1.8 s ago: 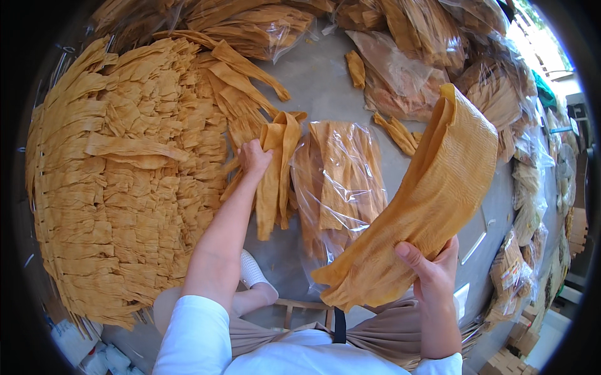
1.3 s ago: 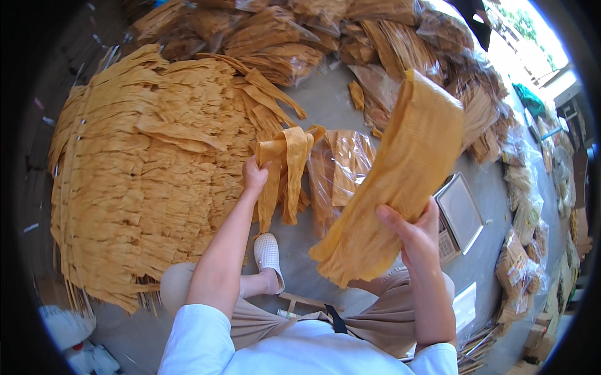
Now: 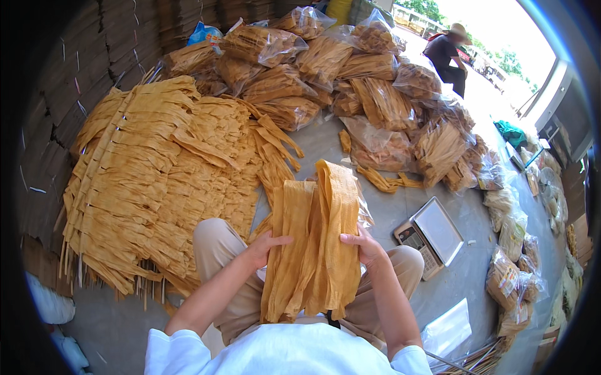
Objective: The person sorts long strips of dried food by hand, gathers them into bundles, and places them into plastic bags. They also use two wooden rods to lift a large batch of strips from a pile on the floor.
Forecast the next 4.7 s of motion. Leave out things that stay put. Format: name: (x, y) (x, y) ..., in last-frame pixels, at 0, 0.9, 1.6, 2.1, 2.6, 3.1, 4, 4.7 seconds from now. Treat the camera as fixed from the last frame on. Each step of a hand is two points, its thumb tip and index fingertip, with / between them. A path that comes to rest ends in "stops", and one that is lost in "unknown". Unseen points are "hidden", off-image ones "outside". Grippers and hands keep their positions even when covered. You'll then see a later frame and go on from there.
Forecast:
bundle of wide dried tofu strips: (324, 242) (283, 242) (397, 234) (378, 292) (366, 283) (359, 279) (344, 270) (325, 263)
small bunch of dried tofu strips: (286, 246) (318, 203) hidden hidden hidden hidden hidden hidden
clear plastic bag of tofu strips: (362, 206) (362, 206) (362, 206) (341, 201) (356, 200) (346, 205) (343, 205) (334, 213)
left hand: (290, 235)/(296, 226) (274, 282)/(268, 253) (348, 226)/(347, 217) (330, 214)/(329, 220) (355, 217)/(352, 216) (367, 223)/(364, 220) (354, 239)/(354, 235) (340, 275)/(342, 270)
right hand: (342, 237)/(335, 219) (298, 268)/(302, 232) (414, 255)/(405, 240) (396, 306)/(382, 301) (384, 298)/(370, 294) (376, 299)/(363, 295) (360, 280)/(360, 264) (341, 263)/(331, 262)

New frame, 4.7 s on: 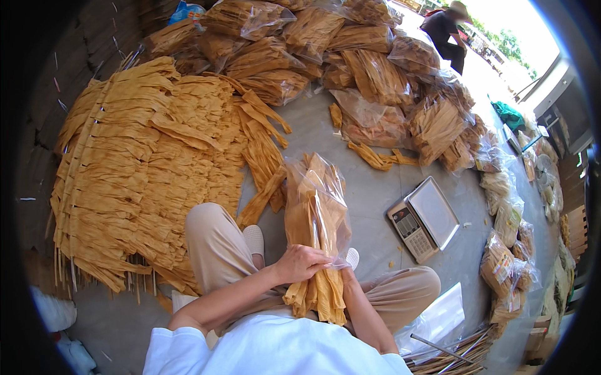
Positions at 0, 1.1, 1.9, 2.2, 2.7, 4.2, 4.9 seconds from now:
bundle of wide dried tofu strips: (315, 248) (308, 245) (310, 244) (315, 240) (315, 242) (295, 252) (300, 248)
clear plastic bag of tofu strips: (316, 211) (315, 207) (318, 203) (325, 210) (321, 216) (306, 208) (303, 224)
left hand: (329, 266)/(332, 260) (289, 194)/(297, 207) (296, 244)/(293, 243) (313, 264)/(308, 262) (312, 273)/(306, 271) (301, 257)/(296, 254) (296, 269)/(290, 271)
right hand: (332, 249)/(321, 247) (325, 253)/(317, 248) (333, 240)/(321, 236) (334, 231)/(327, 224) (328, 242)/(325, 231) (296, 248)/(291, 231) (324, 267)/(313, 263)

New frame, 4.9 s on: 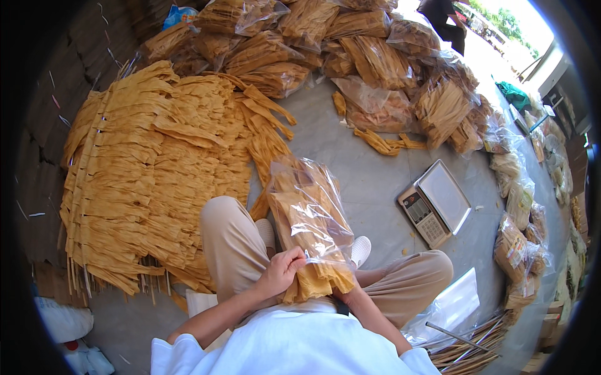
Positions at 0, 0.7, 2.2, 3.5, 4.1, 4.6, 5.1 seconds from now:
bundle of wide dried tofu strips: (310, 239) (370, 206) (342, 198) (456, 202) (449, 201) hidden hidden
clear plastic bag of tofu strips: (308, 214) (368, 220) (347, 202) (457, 197) (450, 195) stops
left hand: (305, 261)/(299, 263) (374, 148)/(370, 164) (305, 155)/(301, 164) (230, 184)/(230, 167) (229, 187)/(232, 178) (240, 155)/(242, 153) (275, 196)/(257, 180)
right hand: (335, 257)/(324, 254) (340, 229)/(358, 201) (373, 209)/(379, 184) (476, 209)/(470, 206) (445, 234)/(444, 231) (403, 230)/(404, 220) (398, 221)/(398, 213)

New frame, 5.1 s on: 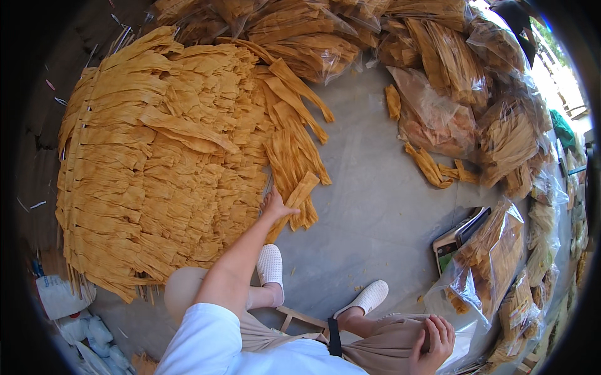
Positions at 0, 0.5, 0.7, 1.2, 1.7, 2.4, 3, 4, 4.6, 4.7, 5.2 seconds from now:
bundle of narrow dried tofu strips: (293, 183) (285, 171) (289, 171) (288, 200) (285, 197) (287, 196) (297, 210) (312, 246) (332, 207) (329, 210) (327, 238)
few long dried tofu strips: (296, 103) (296, 103) (296, 103) (296, 103) (296, 103) (306, 124) (332, 207) (329, 239) (349, 202) (342, 205) (342, 228)
left hand: (292, 209)/(272, 185) (284, 165)/(262, 155) (297, 172)/(262, 158) (296, 209)/(265, 197) (298, 209)/(265, 196) (299, 207)/(267, 194) (303, 220)/(276, 202) (313, 250)/(291, 241) (325, 209)/(307, 207) (322, 209)/(311, 213) (324, 230)/(324, 226)
right hand: (427, 331)/(431, 319) (433, 312)/(435, 303) (426, 297)/(426, 279) (326, 172)/(332, 153) (303, 128)/(317, 106) (324, 155)/(324, 147) (335, 246)/(342, 240) (325, 262)/(334, 254) (350, 215)/(369, 207) (338, 220)/(349, 214) (333, 247)/(340, 232)

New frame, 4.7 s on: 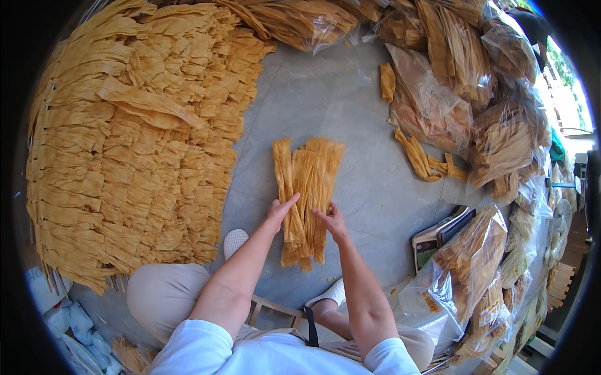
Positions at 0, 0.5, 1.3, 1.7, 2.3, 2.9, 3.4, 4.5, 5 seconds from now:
clear plastic bag of tofu strips: (465, 265) (465, 265) (465, 265) (465, 265) (465, 265) (465, 265) (465, 265) (475, 271) (467, 284)
bundle of narrow dried tofu strips: (306, 200) (306, 227) (341, 282) (311, 285) (320, 321) outside outside (408, 339) (414, 353)
few long dried tofu strips: (321, 195) (320, 229) (373, 369) outside outside hidden hidden hidden hidden
left hand: (299, 196)/(287, 197) (300, 222)/(300, 215) (321, 290)/(331, 266) (305, 296)/(321, 282) (299, 323)/(314, 292) outside outside (443, 304)/(450, 305) (434, 338)/(436, 342)
right hand: (315, 209)/(327, 201) (308, 242)/(317, 224) (354, 302)/(381, 279) (390, 354)/(419, 328) (330, 359)/(350, 314) outside/(397, 366) outside (398, 350)/(419, 334) (413, 358)/(428, 341)

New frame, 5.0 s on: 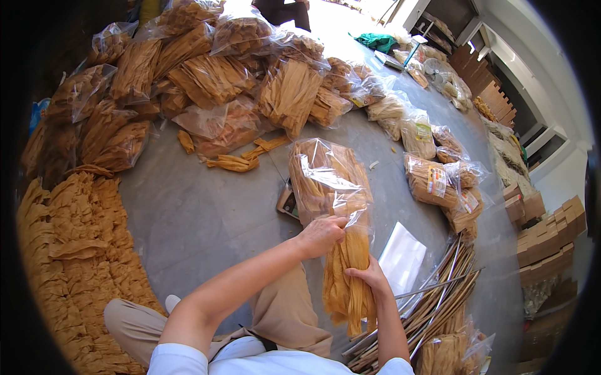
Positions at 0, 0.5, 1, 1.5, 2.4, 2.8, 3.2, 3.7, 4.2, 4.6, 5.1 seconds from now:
clear plastic bag of tofu strips: (329, 186) (328, 182) (328, 186) (326, 182) (324, 185) (323, 184) (324, 184) (325, 186) (323, 182) (321, 175) (319, 184)
bundle of narrow dried tofu strips: (348, 267) (331, 254) (333, 247) (325, 239) (334, 214) (334, 206) (330, 205) (330, 200) (330, 196) (327, 185) (321, 193)
left hand: (331, 240)/(337, 240) (329, 233)/(338, 228) (331, 229)/(334, 226) (325, 230)/(332, 226) (322, 226)/(329, 222) (323, 226)/(328, 222) (322, 224)/(327, 219) (322, 230)/(328, 225) (319, 224)/(325, 219) (315, 217)/(322, 202) (211, 274)/(202, 251)
right hand: (347, 271)/(353, 249) (328, 241)/(335, 220) (337, 241)/(337, 229) (326, 197)/(335, 190) (337, 235)/(348, 227) (319, 212)/(331, 204) (339, 220)/(358, 210) (330, 208)/(333, 206) (317, 212)/(319, 210) (326, 173)/(325, 172) (333, 202)/(334, 198)

